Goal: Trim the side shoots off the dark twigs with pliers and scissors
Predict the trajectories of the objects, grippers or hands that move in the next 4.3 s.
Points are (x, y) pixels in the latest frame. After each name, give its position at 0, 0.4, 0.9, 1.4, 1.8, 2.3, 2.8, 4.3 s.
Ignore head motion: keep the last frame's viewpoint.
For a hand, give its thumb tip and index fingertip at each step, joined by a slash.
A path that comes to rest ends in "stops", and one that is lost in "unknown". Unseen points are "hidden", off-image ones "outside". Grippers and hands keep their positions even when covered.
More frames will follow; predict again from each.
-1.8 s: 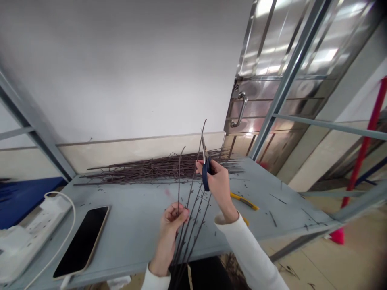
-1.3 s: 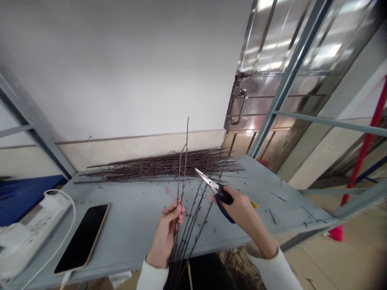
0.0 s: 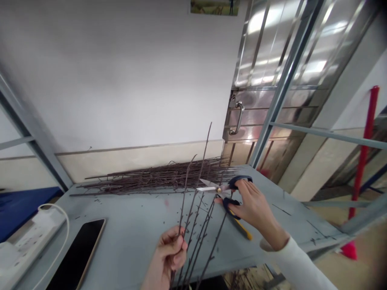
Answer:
blue-handled scissors: (225, 191) (226, 180) (219, 184) (218, 195) (216, 205) (217, 204) (279, 187) (205, 224)
dark branched twig bunch: (191, 224) (183, 223) (186, 223) (185, 221) (189, 216) (191, 216) (188, 213) (183, 229)
left hand: (183, 238)/(183, 233) (172, 238)/(172, 235) (177, 239)/(176, 238) (179, 232)/(177, 229) (187, 225)/(183, 223) (192, 224)/(188, 223) (186, 218)/(183, 215) (185, 214)/(182, 196)
right hand: (224, 195)/(232, 193) (224, 185)/(232, 184) (220, 186)/(225, 184) (217, 197)/(222, 194) (216, 208)/(221, 205) (220, 205)/(223, 206) (283, 184)/(261, 189) (187, 228)/(196, 231)

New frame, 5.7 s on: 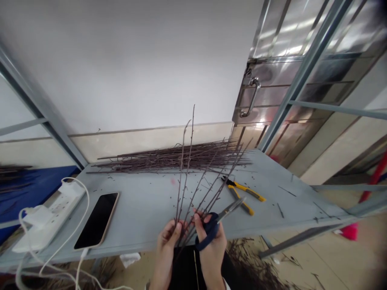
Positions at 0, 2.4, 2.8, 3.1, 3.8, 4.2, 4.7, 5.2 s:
blue-handled scissors: (216, 221) (255, 262) (215, 204) (212, 202) (212, 201) (212, 203) (210, 200) (233, 202)
dark branched twig bunch: (192, 205) (214, 235) (191, 191) (184, 193) (180, 202) (182, 198) (187, 195) (193, 192)
left hand: (182, 223)/(183, 225) (201, 264)/(202, 265) (178, 215)/(179, 217) (174, 209)/(173, 208) (169, 206)/(169, 206) (177, 209)/(175, 209) (181, 213)/(178, 211) (183, 217)/(182, 214)
right hand: (195, 219)/(205, 224) (223, 256)/(230, 260) (192, 203)/(201, 208) (192, 200)/(200, 205) (192, 200)/(200, 205) (193, 200)/(200, 206) (205, 197)/(204, 210) (224, 206)/(222, 201)

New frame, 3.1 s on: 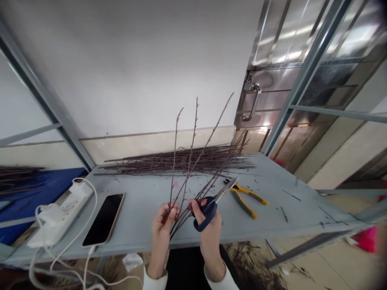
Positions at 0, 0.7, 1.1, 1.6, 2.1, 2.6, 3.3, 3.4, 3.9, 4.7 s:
blue-handled scissors: (213, 202) (214, 202) (214, 203) (212, 201) (234, 203) (229, 199) (232, 192) (230, 191) (233, 197) (249, 177)
dark branched twig bunch: (186, 193) (183, 203) (185, 199) (189, 196) (195, 193) (198, 195) (199, 190) (198, 191) (196, 194) (195, 198)
left hand: (177, 208)/(176, 208) (172, 205)/(172, 206) (180, 209)/(178, 209) (184, 212)/(181, 212) (186, 217)/(184, 214) (187, 219)/(186, 214) (190, 212)/(191, 210) (190, 213)/(189, 211) (188, 217)/(188, 214) (186, 222)/(184, 219)
right hand: (194, 200)/(202, 205) (194, 201)/(202, 206) (195, 201)/(202, 206) (207, 198)/(206, 210) (226, 207)/(224, 203) (225, 203)/(234, 197) (230, 198)/(232, 188) (231, 198)/(234, 191) (234, 198)/(236, 195) (245, 184)/(254, 172)

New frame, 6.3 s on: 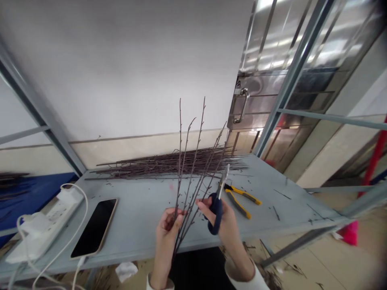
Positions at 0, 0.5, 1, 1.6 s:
blue-handled scissors: (218, 200) (213, 197) (207, 200) (219, 213)
left hand: (183, 214)/(180, 214) (186, 219)/(177, 219) (191, 214)/(181, 214) (193, 214)/(182, 211)
right hand: (199, 204)/(209, 207) (196, 201)/(205, 203) (198, 202)/(209, 208) (218, 220)/(221, 210)

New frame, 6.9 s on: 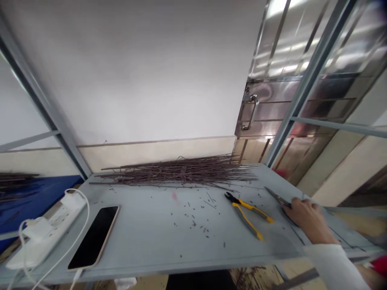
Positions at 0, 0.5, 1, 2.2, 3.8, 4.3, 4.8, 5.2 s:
blue-handled scissors: (284, 203) (291, 211) stops
dark branched twig bunch: hidden hidden (183, 158) (169, 158) (162, 170) (156, 172) (152, 163) (148, 156)
right hand: (283, 202)/(285, 206) (185, 176)/(185, 174) (184, 155)/(183, 156) (158, 161)/(157, 159) (129, 176)/(130, 171) (127, 178)/(127, 172) unknown

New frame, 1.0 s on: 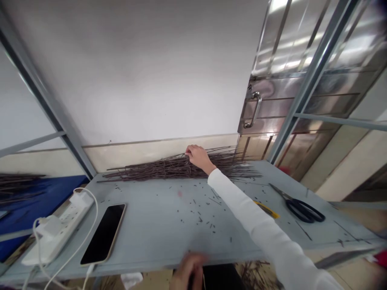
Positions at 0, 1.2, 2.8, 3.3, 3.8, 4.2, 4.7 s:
dark branched twig bunch: (187, 155) (174, 156) (166, 168) (161, 170) (157, 162) (153, 154) (148, 140)
left hand: (195, 257)/(195, 244) (178, 181)/(174, 172) unknown
right hand: (188, 153)/(187, 153) (163, 159)/(162, 157) (135, 175)/(135, 169) (133, 177)/(133, 171) unknown

